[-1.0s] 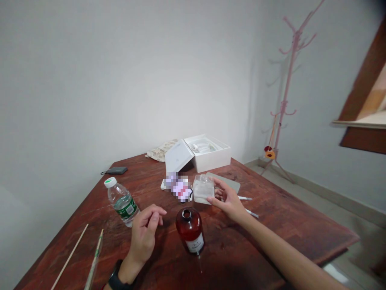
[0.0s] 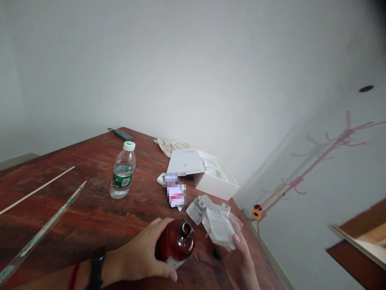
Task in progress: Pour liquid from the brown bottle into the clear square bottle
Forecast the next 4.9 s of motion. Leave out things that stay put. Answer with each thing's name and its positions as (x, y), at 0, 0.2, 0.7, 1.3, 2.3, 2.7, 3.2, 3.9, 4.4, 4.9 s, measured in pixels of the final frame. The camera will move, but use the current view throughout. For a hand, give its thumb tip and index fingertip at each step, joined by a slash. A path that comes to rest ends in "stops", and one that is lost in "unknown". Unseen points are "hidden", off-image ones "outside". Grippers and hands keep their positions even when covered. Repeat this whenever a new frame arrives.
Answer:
brown bottle with white label: (176, 242) (175, 243) (172, 227) (168, 211) (172, 212) (171, 215) (173, 216) (174, 217) (173, 220) (174, 221)
clear square bottle: (222, 226) (231, 228) (220, 222) (204, 199) (203, 204) (205, 209) (207, 209) (211, 210) (212, 213) (213, 214)
left hand: (174, 289)/(181, 230) (169, 278)/(181, 233) unknown
right hand: (234, 233)/(226, 217) (246, 232)/(233, 217) (238, 222)/(218, 205) (217, 198)/(201, 184) (211, 209)/(203, 189) (211, 218)/(205, 194) (214, 222)/(202, 197) (216, 226)/(204, 198) (216, 234)/(204, 201) (217, 236)/(205, 202)

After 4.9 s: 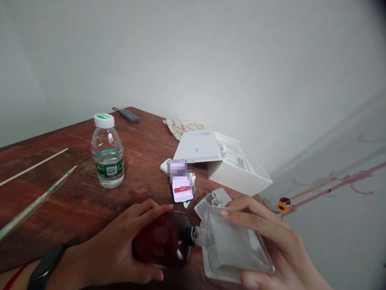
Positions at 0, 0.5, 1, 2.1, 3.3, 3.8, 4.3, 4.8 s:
left hand: (163, 282)/(173, 209) (160, 285)/(172, 209) (162, 285)/(174, 210) (161, 284)/(173, 209) (160, 289)/(173, 210) outside/(174, 212) outside/(174, 213) (163, 289)/(174, 211)

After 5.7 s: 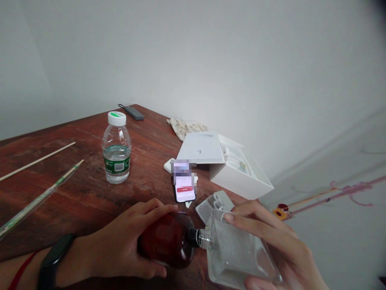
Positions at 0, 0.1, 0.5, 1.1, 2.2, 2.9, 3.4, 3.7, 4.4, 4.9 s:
clear square bottle: (241, 251) (239, 250) (238, 248) (238, 249) (234, 251) (231, 257) (233, 258) (234, 256) (236, 261) (232, 263)
left hand: (167, 282)/(179, 210) (166, 283)/(179, 211) (161, 279)/(177, 212) (164, 283)/(178, 215) (159, 282)/(173, 217) (155, 281)/(172, 220) (157, 281)/(174, 220) (155, 281)/(173, 223) (154, 281)/(175, 225) (154, 281)/(174, 230)
right hand: outside/(225, 224) outside/(225, 223) outside/(222, 222) (242, 289)/(223, 221) (230, 289)/(212, 221) outside/(205, 222) outside/(207, 225) outside/(207, 223) outside/(208, 229) outside/(204, 231)

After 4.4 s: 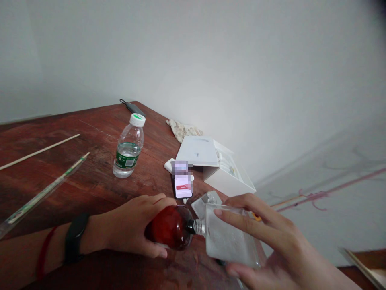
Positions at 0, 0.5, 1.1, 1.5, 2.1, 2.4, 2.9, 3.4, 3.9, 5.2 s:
brown bottle with white label: (170, 227) (170, 228) (171, 227) (170, 227) (171, 227) (170, 226) (168, 219) (165, 212) (162, 206) (163, 209)
clear square bottle: (233, 237) (231, 238) (232, 241) (230, 241) (228, 241) (228, 235) (211, 222) (195, 224) (188, 220) (183, 223)
left hand: (161, 260)/(178, 216) (161, 260)/(178, 220) (162, 261)/(180, 220) (162, 260)/(181, 221) (161, 261)/(180, 221) (161, 260)/(179, 218) (166, 254)/(178, 209) unknown
right hand: (226, 267)/(214, 215) (229, 270)/(212, 216) (234, 272)/(213, 216) (232, 275)/(209, 215) (229, 274)/(207, 218) (230, 270)/(218, 214) (217, 243)/(218, 194) (196, 247)/(196, 206) (185, 242)/(196, 204) (182, 241)/(189, 207)

